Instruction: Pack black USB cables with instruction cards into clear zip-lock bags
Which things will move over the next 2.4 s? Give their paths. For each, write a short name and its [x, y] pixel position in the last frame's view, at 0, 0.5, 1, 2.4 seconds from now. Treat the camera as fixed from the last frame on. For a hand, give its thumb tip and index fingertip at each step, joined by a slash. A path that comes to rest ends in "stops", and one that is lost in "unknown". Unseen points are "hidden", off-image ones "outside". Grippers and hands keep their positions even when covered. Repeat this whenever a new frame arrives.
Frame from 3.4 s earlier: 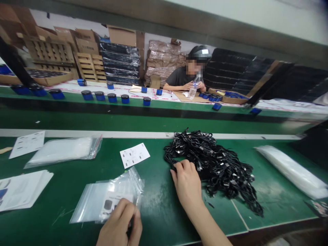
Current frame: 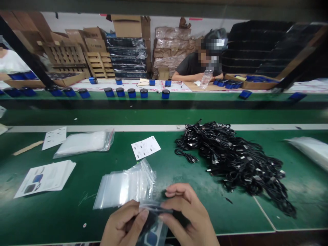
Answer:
coiled black USB cable: [152, 218] [151, 225] [154, 227] [152, 224]
right hand: [164, 213]/[159, 209] [166, 219]/[162, 207] [161, 210]/[162, 222] [165, 207]/[166, 219]

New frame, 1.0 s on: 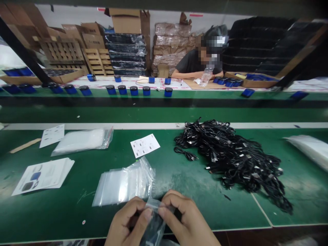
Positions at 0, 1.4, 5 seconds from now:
left hand: [151, 208]/[151, 219] [148, 202]/[147, 212] [139, 207]/[137, 222]
right hand: [160, 207]/[161, 219] [164, 204]/[165, 216] [143, 223]/[138, 213]

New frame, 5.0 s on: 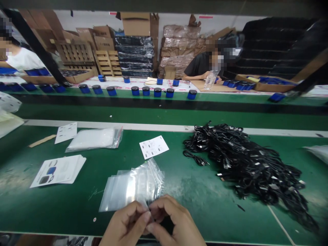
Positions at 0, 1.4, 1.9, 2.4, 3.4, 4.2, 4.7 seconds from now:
folded instruction card: [154, 148] [154, 148] [154, 148] [155, 144] [145, 217] [145, 216] [166, 217]
clear zip-lock bag: [147, 208] [149, 203] [145, 200] [140, 201] [123, 192] [130, 183] [138, 180]
left hand: [151, 210]/[148, 224] [152, 209]/[150, 225] [140, 205]/[139, 224] [140, 202]/[133, 223] [123, 194]/[122, 216] [123, 197]/[127, 211] [130, 197]/[130, 218]
right hand: [154, 226]/[148, 216] [158, 214]/[147, 219] [156, 193]/[152, 200] [150, 158]/[147, 139] [151, 223]/[157, 226] [145, 219]/[152, 221] [156, 217]/[157, 230]

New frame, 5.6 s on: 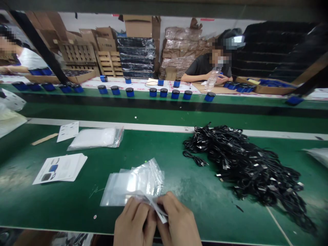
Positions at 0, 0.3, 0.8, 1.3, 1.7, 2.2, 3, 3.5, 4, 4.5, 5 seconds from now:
folded instruction card: [155, 207] [152, 200] [146, 197] [144, 191] [144, 189] [146, 189] [151, 196] [159, 211] [171, 235] [170, 230] [172, 231]
clear zip-lock bag: [139, 196] [136, 187] [144, 195] [147, 190] [147, 188] [149, 187] [154, 195] [161, 211] [170, 228] [169, 225] [171, 226]
coiled black USB cable: [195, 159] [195, 159] [195, 159] [195, 159] [179, 179] [174, 206] [162, 204] [159, 209] [167, 225] [166, 224] [169, 225]
left hand: [147, 208]/[149, 217] [142, 203]/[148, 203] [151, 210]/[158, 219] [156, 205]/[157, 217] [158, 198]/[158, 209] [157, 203]/[160, 207] [159, 213]/[164, 219] unknown
right hand: [161, 213]/[154, 208] [162, 209]/[154, 216] [167, 206]/[161, 208] [180, 178]/[177, 176] [185, 182]/[186, 179] [179, 211]/[179, 212] [175, 221]/[162, 212] [171, 218]/[171, 220] [174, 216]/[172, 221] [180, 204]/[180, 216] [178, 205]/[175, 215]

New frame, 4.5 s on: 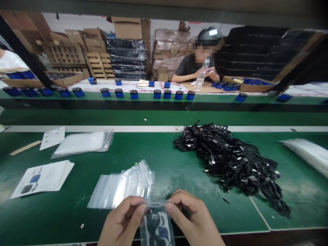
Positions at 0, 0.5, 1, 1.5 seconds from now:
folded instruction card: [157, 230] [159, 230] [155, 234] [154, 236]
clear zip-lock bag: [157, 225] [159, 226] [155, 229] [154, 231]
coiled black USB cable: [154, 225] [157, 226] [154, 231] [152, 235]
left hand: [145, 203]/[146, 209] [146, 208]/[146, 219] [150, 213]/[152, 223] [149, 216]/[151, 227]
right hand: [167, 203]/[167, 215] [165, 204]/[162, 214] [158, 211]/[157, 224] [158, 213]/[158, 223]

